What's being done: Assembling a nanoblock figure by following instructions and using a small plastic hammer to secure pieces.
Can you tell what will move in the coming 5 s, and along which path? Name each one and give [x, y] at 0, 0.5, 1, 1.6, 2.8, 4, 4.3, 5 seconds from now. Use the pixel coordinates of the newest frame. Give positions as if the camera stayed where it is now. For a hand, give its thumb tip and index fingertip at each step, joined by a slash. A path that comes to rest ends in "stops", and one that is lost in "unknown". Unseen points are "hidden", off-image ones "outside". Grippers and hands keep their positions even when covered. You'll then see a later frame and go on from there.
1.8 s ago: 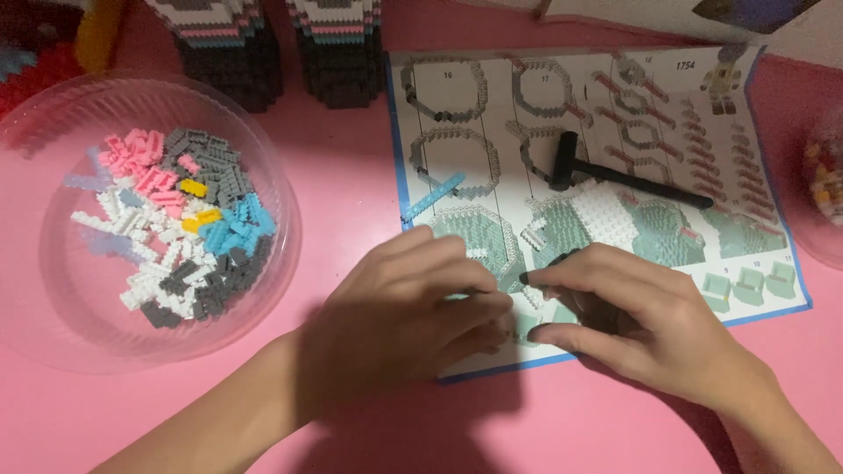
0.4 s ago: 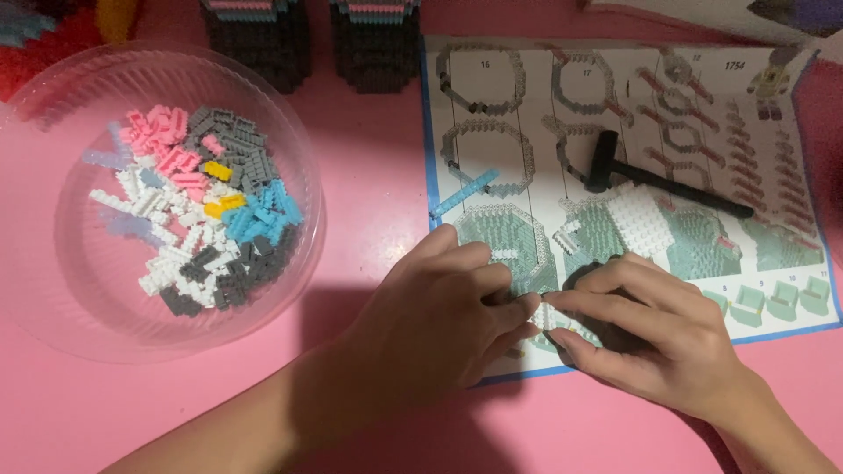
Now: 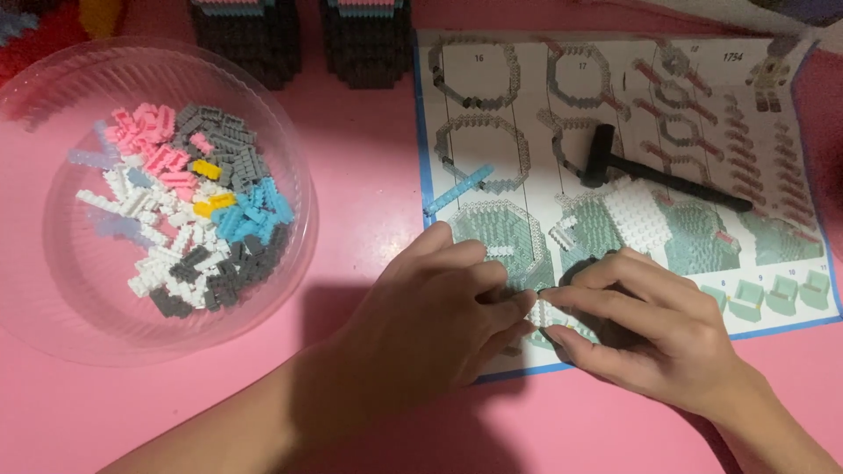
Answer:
left hand: [528, 329]/[513, 316] [531, 326]/[520, 312] [534, 330]/[498, 343] [532, 334]/[501, 341] [538, 323]/[518, 309] [536, 310]/[509, 324] [536, 307]/[507, 326] [528, 307]/[496, 339]
right hand: [547, 330]/[550, 295] [547, 331]/[551, 296] [548, 329]/[555, 304] [542, 333]/[544, 304] [565, 342]/[557, 291] [553, 339]/[550, 293] [551, 338]/[549, 293] [555, 345]/[539, 298]

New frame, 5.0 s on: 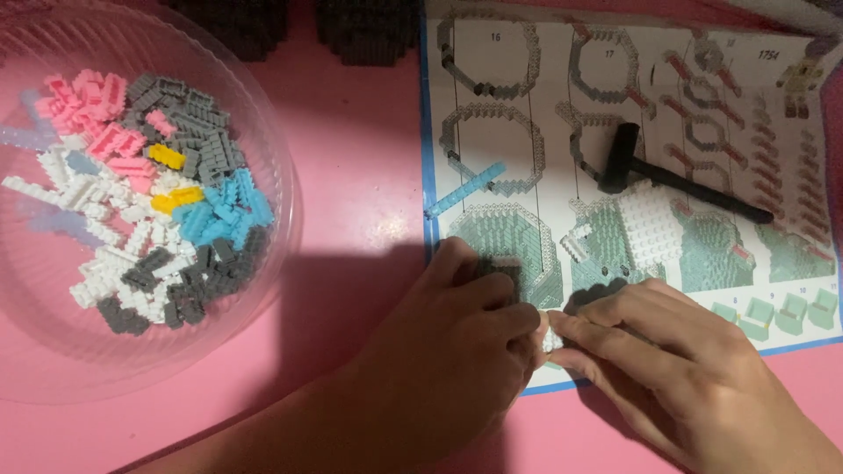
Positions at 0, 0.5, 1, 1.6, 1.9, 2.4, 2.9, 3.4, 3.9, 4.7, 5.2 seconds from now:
small black plastic hammer: [676, 182] [676, 182] [748, 173] [662, 306] [712, 342] [774, 130] [727, 156] stops
small white block assembly: [549, 337] [555, 339] [560, 340] [552, 333] [551, 333] [551, 314] [552, 297] stops
small white brick: [574, 248] [574, 248] [574, 248] [574, 248] [574, 248] [574, 248] [574, 248] [606, 296] [568, 347] [557, 351] [556, 352]
small white brick: [506, 262] [506, 262] [506, 262] [506, 262] [506, 262] [506, 262] [506, 262] hidden hidden hidden [543, 350]
left hand: [536, 326]/[498, 358] [551, 332]/[514, 348] [555, 335]/[516, 343] [550, 332]/[509, 354] [544, 330]/[500, 358] [543, 336]/[525, 306] [507, 258]/[510, 260] [569, 358]/[533, 343] [558, 352]/[543, 335] [545, 348]/[516, 353] [561, 348]/[542, 321]
right hand: [564, 370]/[550, 319] [760, 193]/[759, 163] [793, 217]/[785, 208] [742, 257]/[746, 322] [752, 260]/[728, 318] [793, 190]/[787, 196] [597, 271]/[617, 249] [621, 315]/[633, 302] [589, 386]/[581, 337] [565, 381]/[558, 335] [561, 379]/[559, 337]

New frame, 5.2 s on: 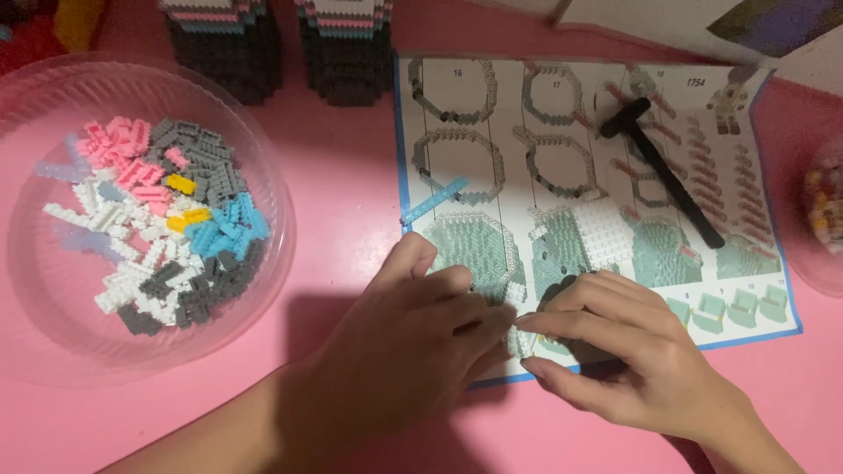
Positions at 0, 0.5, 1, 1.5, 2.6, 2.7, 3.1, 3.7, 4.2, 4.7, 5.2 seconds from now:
left hand: [522, 335]/[505, 312] [516, 334]/[503, 314] [518, 342]/[500, 321] [519, 341]/[501, 323] [518, 349]/[501, 319] [513, 332]/[495, 327] [514, 316]/[486, 340] [512, 333]/[505, 321] [512, 327]/[497, 326] [512, 317]/[488, 335] [513, 321]/[487, 338]
right hand: [525, 363]/[521, 326] [523, 349]/[517, 309] [527, 345]/[526, 309] [524, 349]/[522, 315] [535, 356]/[524, 310] [534, 355]/[523, 311] [528, 357]/[522, 313] stops

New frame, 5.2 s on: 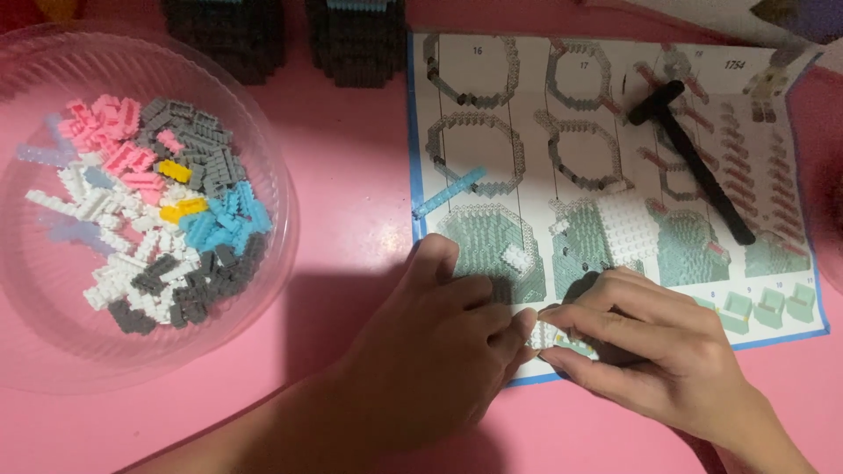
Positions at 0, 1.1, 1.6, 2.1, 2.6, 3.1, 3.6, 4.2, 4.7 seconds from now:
small black plastic hammer: [693, 158] [693, 158] [702, 153] [647, 332] [679, 349] [628, 337] [697, 173] [681, 185] [681, 185]
left hand: [530, 323]/[500, 341] [528, 334]/[506, 341] [532, 338]/[503, 351] [534, 332]/[513, 357] [529, 320]/[488, 362] [528, 321]/[483, 363] [525, 323]/[489, 355] stops
right hand: [541, 357]/[546, 318] [550, 363]/[545, 321] [728, 187]/[739, 169] [694, 256]/[724, 318] [681, 262]/[733, 321] [674, 262]/[716, 322] [740, 200]/[737, 213] [556, 357]/[556, 311] [552, 368]/[551, 317]

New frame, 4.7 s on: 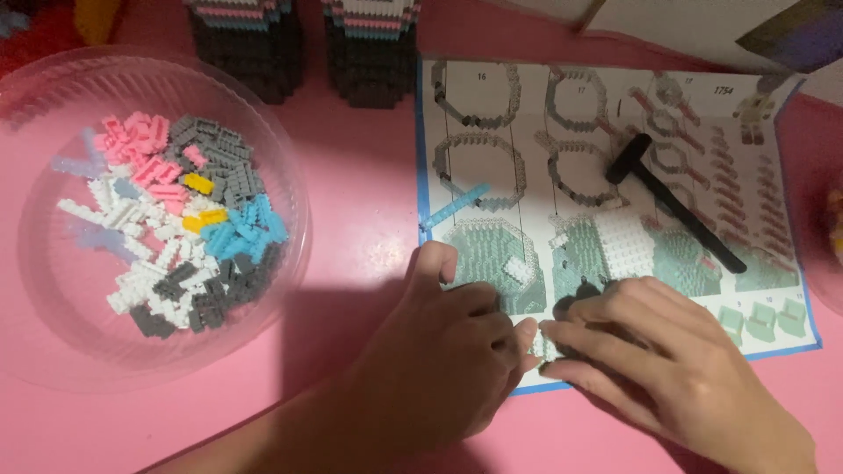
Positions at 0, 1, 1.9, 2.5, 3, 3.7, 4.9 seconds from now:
small black plastic hammer: [672, 201] [672, 201] [672, 201] [672, 201] [722, 213] [648, 359] [710, 181]
left hand: [534, 327]/[491, 362] [536, 330]/[488, 366] [535, 331]/[491, 365] [534, 336]/[493, 372] [532, 336]/[495, 369] [531, 335]/[490, 371] [521, 315]/[535, 277]
right hand: [553, 378]/[552, 328] [548, 365]/[548, 325] [551, 366]/[546, 327] [623, 310]/[619, 277] [761, 245]/[750, 239] [668, 287]/[674, 325] [725, 213]/[750, 216]

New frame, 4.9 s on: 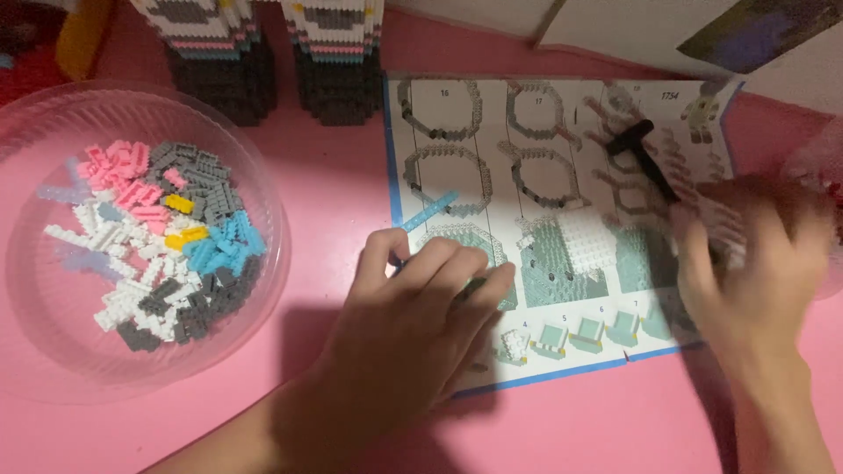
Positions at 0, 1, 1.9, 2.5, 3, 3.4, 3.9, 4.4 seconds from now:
small white brick: [515, 342] [516, 326] [515, 325] [513, 325] [512, 323] [510, 323] [506, 323] hidden
small white brick: [507, 342] hidden [509, 325] [507, 325] [506, 323] [505, 323] [502, 323] hidden
left hand: [491, 311]/[500, 275] [490, 320]/[466, 325] [493, 331]/[475, 323] [495, 335]/[479, 326] [485, 326]/[471, 328] [474, 332]/[470, 332] [470, 329]/[470, 332] [484, 329]/[466, 343]
right hand: [679, 210]/[700, 212] [526, 337]/[515, 312] [520, 339]/[513, 313] [516, 338]/[518, 317] stops

